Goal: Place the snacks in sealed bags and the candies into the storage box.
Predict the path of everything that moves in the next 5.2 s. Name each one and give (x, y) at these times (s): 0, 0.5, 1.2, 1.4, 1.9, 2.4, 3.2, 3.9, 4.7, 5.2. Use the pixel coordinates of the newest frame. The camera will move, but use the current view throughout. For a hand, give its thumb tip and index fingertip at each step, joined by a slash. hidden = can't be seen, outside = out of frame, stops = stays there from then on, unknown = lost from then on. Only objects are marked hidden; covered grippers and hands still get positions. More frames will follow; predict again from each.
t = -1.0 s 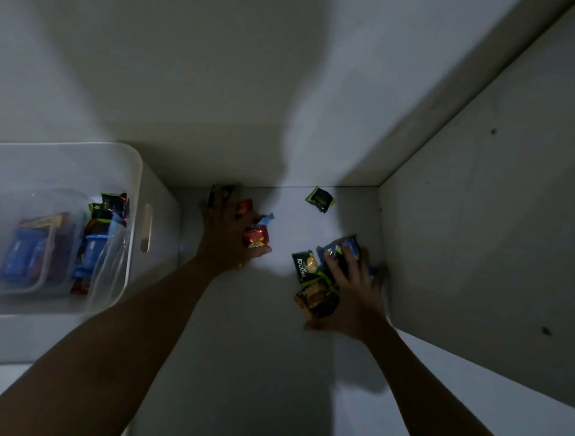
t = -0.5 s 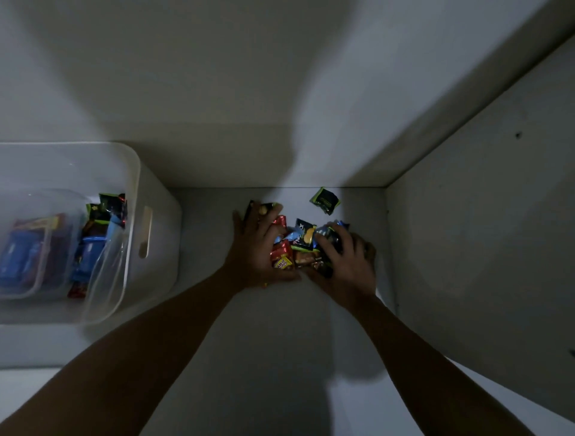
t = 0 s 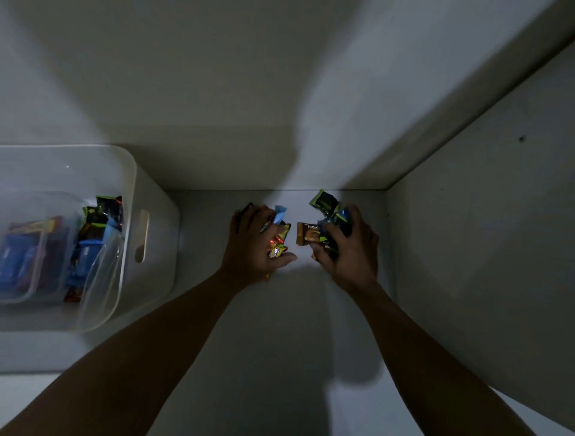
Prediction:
bunch of red and blue wrapped candies: (274, 236) (276, 231) (272, 226) (270, 221) (270, 229) (260, 247) (43, 244) outside hidden hidden
bunch of black and green wrapped candies: (325, 232) (308, 220) (308, 218) (311, 217) (309, 239) (326, 224) (26, 165) (37, 267) stops
white plastic box lid: (27, 400) (27, 400) (27, 400) (27, 400) (27, 400) (27, 400) (27, 400) (27, 400) outside outside
left hand: (293, 253)/(278, 227) (294, 249)/(286, 229) (270, 232)/(275, 220) (270, 224)/(272, 214) (270, 232)/(272, 221) (264, 253)/(263, 245) (46, 238)/(23, 234) outside/(0, 233) outside outside
right hand: (316, 244)/(325, 226) (296, 228)/(314, 195) (308, 226)/(313, 214) (309, 224)/(314, 210) (300, 254)/(311, 229) (312, 236)/(321, 222) (1, 183)/(42, 166) outside outside outside

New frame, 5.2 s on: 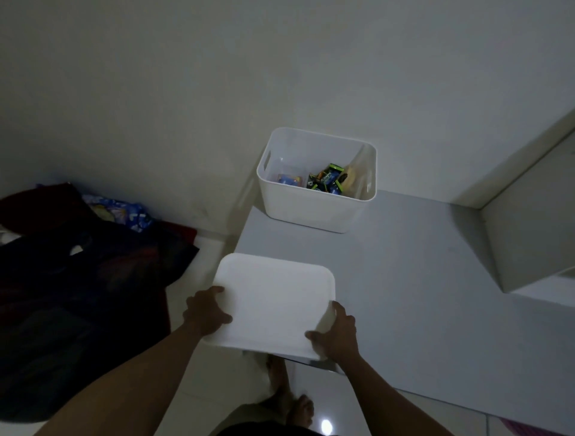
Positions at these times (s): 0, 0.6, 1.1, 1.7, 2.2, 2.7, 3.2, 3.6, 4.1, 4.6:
white plastic box lid: (271, 305) (310, 205) (320, 161) (320, 161) (320, 165) (321, 166) (319, 176) (319, 179) (319, 165) (319, 162)
left hand: (232, 318)/(220, 286) (265, 213)/(245, 187) (268, 160)/(268, 149) (270, 154)/(270, 144) (269, 152)/(272, 143) (290, 157)/(270, 140) (281, 122)/(269, 142) (281, 124)/(271, 148) (306, 170)/(285, 149) (309, 174)/(285, 147)
right hand: (305, 332)/(334, 303) (343, 232)/(387, 216) (360, 173)/(371, 167) (367, 174)/(371, 171) (368, 169)/(373, 162) (375, 165)/(378, 157) (376, 140)/(368, 163) (377, 140)/(379, 167) (335, 171)/(358, 166) (336, 170)/(358, 165)

